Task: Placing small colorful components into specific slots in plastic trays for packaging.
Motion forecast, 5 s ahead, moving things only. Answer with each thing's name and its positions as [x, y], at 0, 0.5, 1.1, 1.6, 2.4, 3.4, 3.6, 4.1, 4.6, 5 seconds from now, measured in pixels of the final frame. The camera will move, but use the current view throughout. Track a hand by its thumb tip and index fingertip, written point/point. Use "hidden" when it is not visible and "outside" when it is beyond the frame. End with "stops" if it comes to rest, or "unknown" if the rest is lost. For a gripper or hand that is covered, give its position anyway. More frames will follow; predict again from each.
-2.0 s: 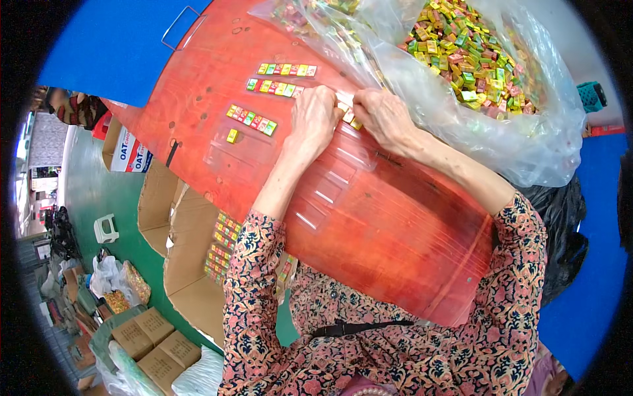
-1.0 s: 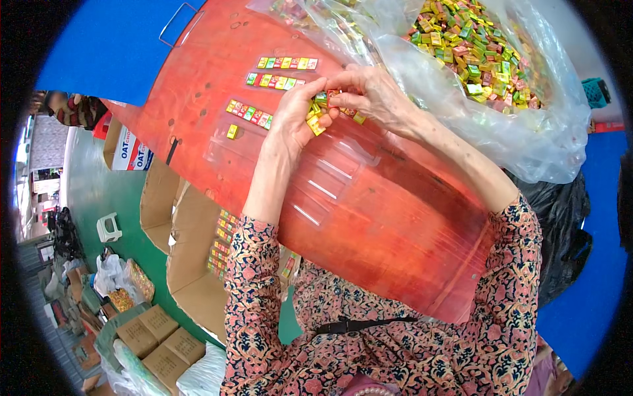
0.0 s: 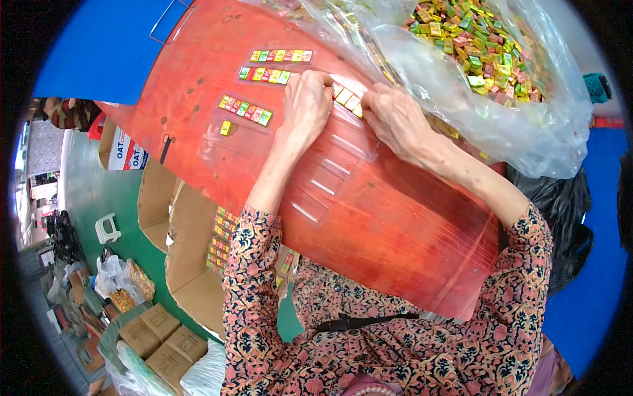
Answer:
handful of small wrapped candies: hidden hidden [316, 117] [321, 119] [307, 127] [277, 127] [278, 127] [288, 120] [274, 120] [273, 125]
green wrapped candy: hidden hidden hidden hidden hidden [284, 114] [286, 113] [298, 103] hidden hidden
left hand: [327, 87]/[328, 84] [336, 87]/[334, 85] [338, 81]/[344, 91] [321, 74]/[343, 89] [311, 92]/[320, 96] [277, 98]/[289, 99] [274, 96]/[288, 98] [261, 85]/[297, 88] [242, 88]/[276, 82] [256, 89]/[275, 85]
right hand: [372, 110]/[374, 109] [381, 117]/[386, 112] [371, 90]/[356, 96] [346, 106]/[330, 89] [334, 102]/[329, 91] [315, 79]/[317, 73] [313, 78]/[315, 79] [281, 100]/[284, 90] [272, 108]/[271, 102] [266, 93]/[260, 84]

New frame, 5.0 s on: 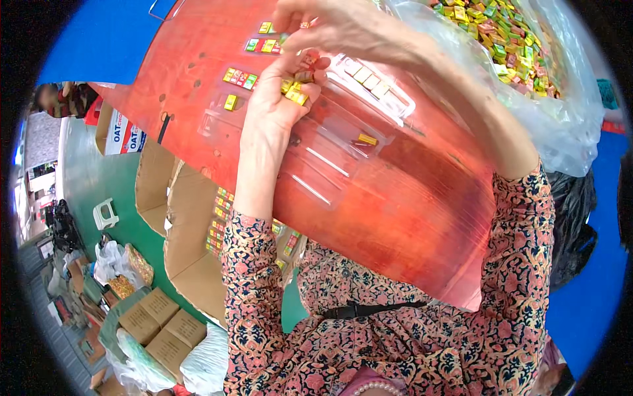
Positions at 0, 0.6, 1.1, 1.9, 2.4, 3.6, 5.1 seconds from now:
red wrapped candy: hidden hidden hidden hidden hidden [414, 82] [430, 107]
green wrapped candy: hidden [350, 57] [359, 59] [374, 63] stops
left hand: [277, 48]/[300, 46] [339, 55]/[338, 50] [350, 54]/[346, 51] [358, 49]/[352, 48] [352, 50]/[346, 48] [371, 57]/[370, 66] [365, 61]/[362, 58]
right hand: [296, 47]/[288, 36] [373, 62]/[356, 46] [406, 92]/[404, 87] [421, 90]/[423, 83] [412, 84]/[421, 81] [427, 84]/[424, 77] [441, 101]/[440, 99]

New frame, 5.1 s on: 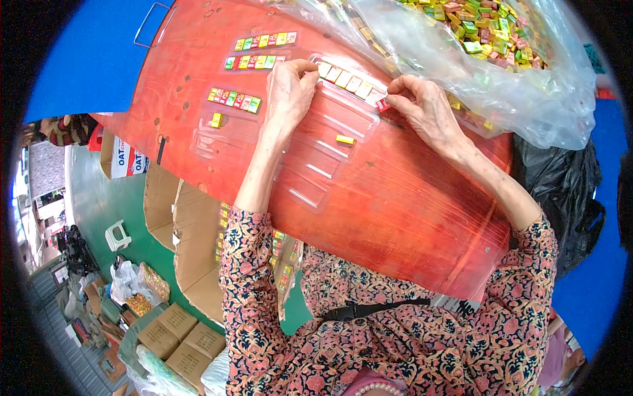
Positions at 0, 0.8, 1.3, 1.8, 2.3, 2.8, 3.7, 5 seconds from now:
handful of small wrapped candies: hidden [300, 115] [309, 131] [299, 158] [318, 139] [322, 166] [295, 176] [286, 122]
red wrapped candy: [382, 104] [342, 99] [325, 117] [309, 134] [335, 118] [336, 152] [307, 165] [295, 110]
left hand: [313, 71]/[313, 68] [292, 66]/[327, 83] [293, 82]/[332, 87] [296, 119]/[313, 117] [321, 94]/[337, 96] [326, 121]/[344, 125] [286, 141]/[309, 142] [289, 84]/[303, 87]
right hand: [392, 95]/[393, 93] [353, 95]/[349, 87] [335, 134]/[324, 121] [378, 92]/[378, 84] [384, 93]/[378, 86] outside outside [371, 101]/[375, 85]

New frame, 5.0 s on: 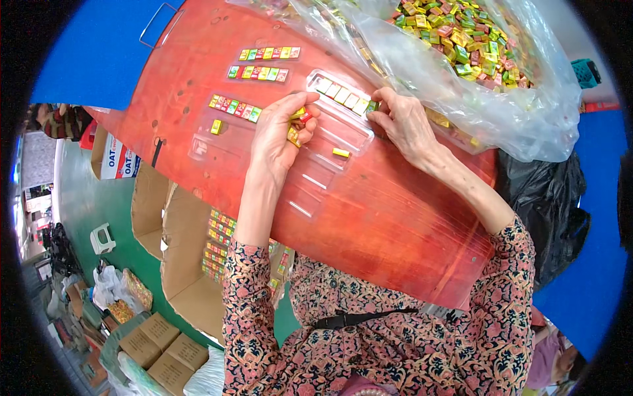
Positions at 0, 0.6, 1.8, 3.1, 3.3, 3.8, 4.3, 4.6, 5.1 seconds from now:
handful of small wrapped candies: [297, 127] hidden [278, 107] hidden hidden hidden hidden [281, 137] [279, 211]
yellow wrapped candy: [340, 152] [340, 152] [336, 150] [337, 108] [339, 113] [354, 116] [362, 120] [384, 153] [377, 156]
red wrapped candy: [306, 117] hidden [287, 100] hidden hidden hidden hidden [290, 121] [286, 191]
yellow wrapped candy: hidden hidden hidden [298, 86] [304, 83] [318, 78] [317, 77] [321, 86] [321, 86]
left hand: [303, 92]/[314, 97] [313, 82]/[317, 84] [288, 75]/[300, 82] [297, 84]/[296, 83] [307, 75]/[303, 77] [309, 73]/[305, 75] [308, 74]/[305, 75] [276, 97]/[303, 103] [262, 171]/[289, 163]
right hand: [373, 114]/[378, 99] [376, 115]/[379, 109] [345, 154]/[349, 150] [336, 100]/[336, 101] [339, 102]/[342, 104] [357, 104]/[360, 106] [367, 109]/[367, 111] [392, 145]/[394, 151] [389, 164]/[391, 169]

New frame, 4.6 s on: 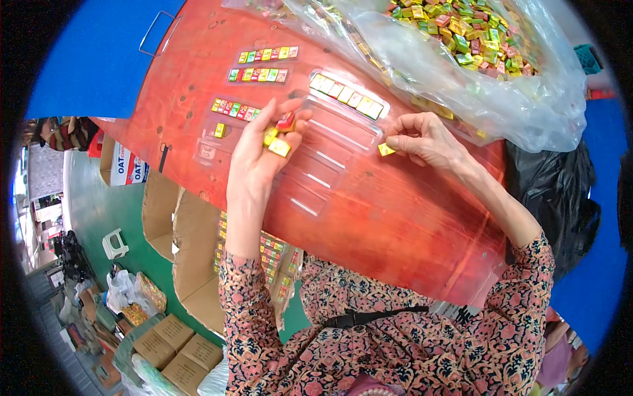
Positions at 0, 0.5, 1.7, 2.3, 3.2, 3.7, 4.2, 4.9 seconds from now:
handful of small wrapped candies: [278, 138] [277, 210] hidden hidden [310, 86] [348, 130] [291, 130] [281, 104]
yellow wrapped candy: [386, 148] [381, 167] [390, 121] [396, 112] [393, 119] hidden hidden hidden
red wrapped candy: [286, 121] [283, 193] hidden hidden [310, 78] [351, 115] hidden hidden
yellow wrapped candy: [318, 81] [318, 81] [334, 78] [335, 69] [321, 66] [360, 112] [303, 111] [291, 88]
left hand: [271, 98]/[298, 103] [259, 171]/[285, 162] [328, 75]/[328, 70] [338, 66]/[331, 61] [322, 60]/[324, 60] [337, 87]/[369, 96] [292, 95]/[307, 97] [279, 79]/[288, 81]
right hand: [389, 140]/[392, 146] [385, 159]/[388, 164] [398, 114]/[392, 108] [404, 105]/[397, 96] [406, 110]/[395, 106] [441, 19]/[441, 8] [429, 7]/[429, 4] [313, 69]/[315, 63]

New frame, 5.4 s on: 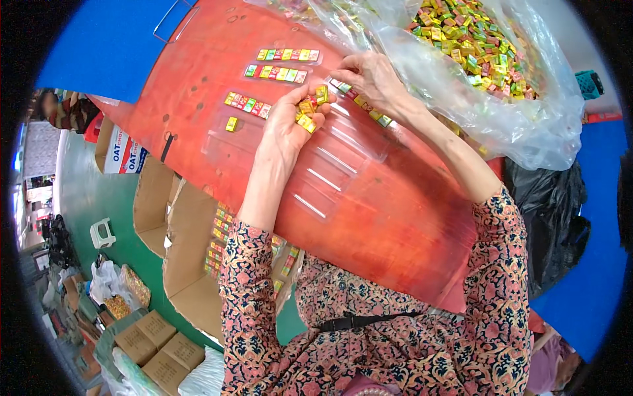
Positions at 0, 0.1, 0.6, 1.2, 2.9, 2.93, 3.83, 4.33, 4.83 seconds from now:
handful of small wrapped candies: [310, 111] [312, 121] [284, 167] [292, 180] [323, 148] [322, 149] [323, 161] [328, 161] [335, 142]
red wrapped candy: hidden hidden [292, 151] [299, 162] [364, 139] stops
yellow wrapped candy: [321, 94] [325, 105] [340, 138] [337, 146] [379, 149] stops
pink wrapped candy: hidden hidden hidden hidden [397, 132] [398, 133] [385, 141] [379, 146] hidden
left hand: [307, 85]/[319, 87] [312, 93]/[324, 94] [269, 136]/[299, 133] [262, 150]/[309, 139] [335, 117]/[343, 125] [330, 114]/[342, 122] [316, 132]/[342, 133] [332, 131]/[343, 130] [342, 111]/[344, 109]
right hand: [337, 74]/[341, 71] [331, 90]/[334, 88] [343, 122]/[344, 116] [339, 129]/[339, 122] [408, 94]/[375, 116] [411, 96]/[377, 118] [387, 137]/[387, 140] [387, 141]/[388, 135] [385, 134]/[391, 129]

